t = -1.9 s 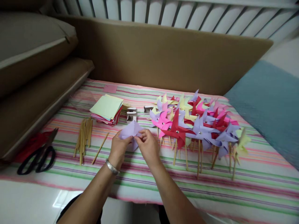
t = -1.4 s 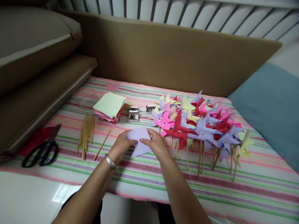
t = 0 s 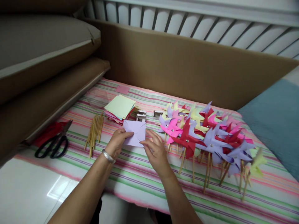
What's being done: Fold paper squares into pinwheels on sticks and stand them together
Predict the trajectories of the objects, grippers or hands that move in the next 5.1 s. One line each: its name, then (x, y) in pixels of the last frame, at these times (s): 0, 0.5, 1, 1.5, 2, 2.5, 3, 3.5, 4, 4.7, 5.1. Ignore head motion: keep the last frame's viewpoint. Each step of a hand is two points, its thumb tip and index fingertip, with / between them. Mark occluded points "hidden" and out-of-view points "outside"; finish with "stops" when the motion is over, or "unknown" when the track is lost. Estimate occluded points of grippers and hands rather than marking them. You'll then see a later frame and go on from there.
lavender pinwheel paper: (135, 133) (141, 136) (141, 138) (142, 139) (148, 148) (153, 146) (147, 140) (136, 133) (141, 136) (142, 139) (145, 142)
left hand: (136, 133)/(135, 133) (144, 139)/(142, 139) (145, 141)/(143, 141) (145, 142)/(145, 143) (146, 150)/(145, 151) (150, 144)/(148, 140) (149, 140)/(149, 138) (136, 132)/(134, 132) (143, 138)/(142, 136) (147, 141)/(146, 140) (145, 143)/(145, 142)
right hand: (146, 144)/(140, 143) (144, 142)/(143, 143) (145, 142)/(144, 143) (144, 143)/(145, 143) (148, 147)/(149, 131) (151, 145)/(152, 130) (149, 138)/(153, 129) (149, 145)/(143, 140) (145, 142)/(143, 143) (146, 141)/(146, 142) (152, 141)/(157, 127)

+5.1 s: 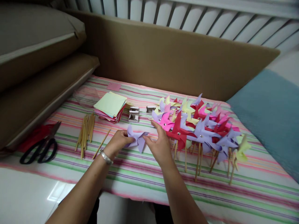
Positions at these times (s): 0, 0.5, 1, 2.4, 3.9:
lavender pinwheel paper: (137, 138) (142, 144) (142, 135) (129, 131) (133, 137)
left hand: (137, 140)/(137, 138) (141, 148)/(143, 147) (142, 135)/(143, 133) (129, 131)/(129, 131) (138, 139)/(138, 138)
right hand: (144, 137)/(148, 123) (144, 146)/(138, 129) (143, 134)/(149, 123) (137, 140)/(134, 140) (139, 139)/(137, 140)

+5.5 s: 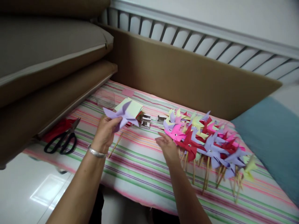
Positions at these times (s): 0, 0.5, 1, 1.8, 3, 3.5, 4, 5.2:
lavender pinwheel paper: (122, 116) (105, 113) (109, 116) (128, 125) (122, 121) (121, 121) (122, 120) (139, 129)
left hand: (125, 119)/(124, 118) (106, 114)/(104, 116) (111, 116)/(109, 116) (128, 125)/(129, 123) (123, 121)/(121, 119) (124, 121)/(122, 119) (124, 121)/(123, 120) (141, 129)/(139, 128)
right hand: (157, 138)/(158, 132) (149, 129)/(147, 128) (143, 123)/(147, 124) (142, 124)/(144, 123) (141, 122)/(143, 122) unknown

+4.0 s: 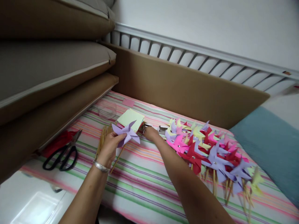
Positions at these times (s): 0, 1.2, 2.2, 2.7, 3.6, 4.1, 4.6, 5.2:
lavender pinwheel paper: (127, 133) (143, 141) (159, 151) (158, 152) (159, 153) stops
left hand: (128, 133)/(127, 132) (146, 141)/(142, 140) (164, 153)/(162, 151) (164, 154)/(162, 150) (164, 155)/(162, 153) (164, 155)/(163, 154) stops
right hand: (142, 132)/(145, 132) (156, 162)/(152, 162) (165, 156)/(162, 156) (162, 156)/(161, 155) stops

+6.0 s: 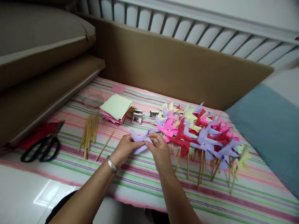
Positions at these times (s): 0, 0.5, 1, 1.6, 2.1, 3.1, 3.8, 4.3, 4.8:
lavender pinwheel paper: (141, 141) (157, 151) (139, 146) (155, 147) (152, 145) (149, 142) (147, 139) (141, 136) (150, 150)
thin wooden stick: (105, 146) (105, 146) (144, 132) (150, 138) (146, 139) (144, 138) hidden hidden (147, 155)
left hand: (147, 142)/(146, 139) (153, 154)/(149, 151) (140, 146)/(141, 144) (152, 144)/(154, 144) (148, 141)/(151, 140) (147, 138)/(147, 138) (147, 137)/(144, 139) unknown

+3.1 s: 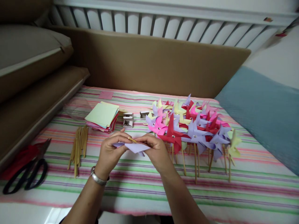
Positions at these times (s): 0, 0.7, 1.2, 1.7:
lavender pinwheel paper: (135, 147) (132, 145) (126, 143) (136, 156)
thin wooden stick: (135, 142) hidden hidden (142, 159)
right hand: (137, 142)/(134, 140) (136, 143)/(133, 140) (136, 143)/(131, 138) (160, 178)/(157, 173)

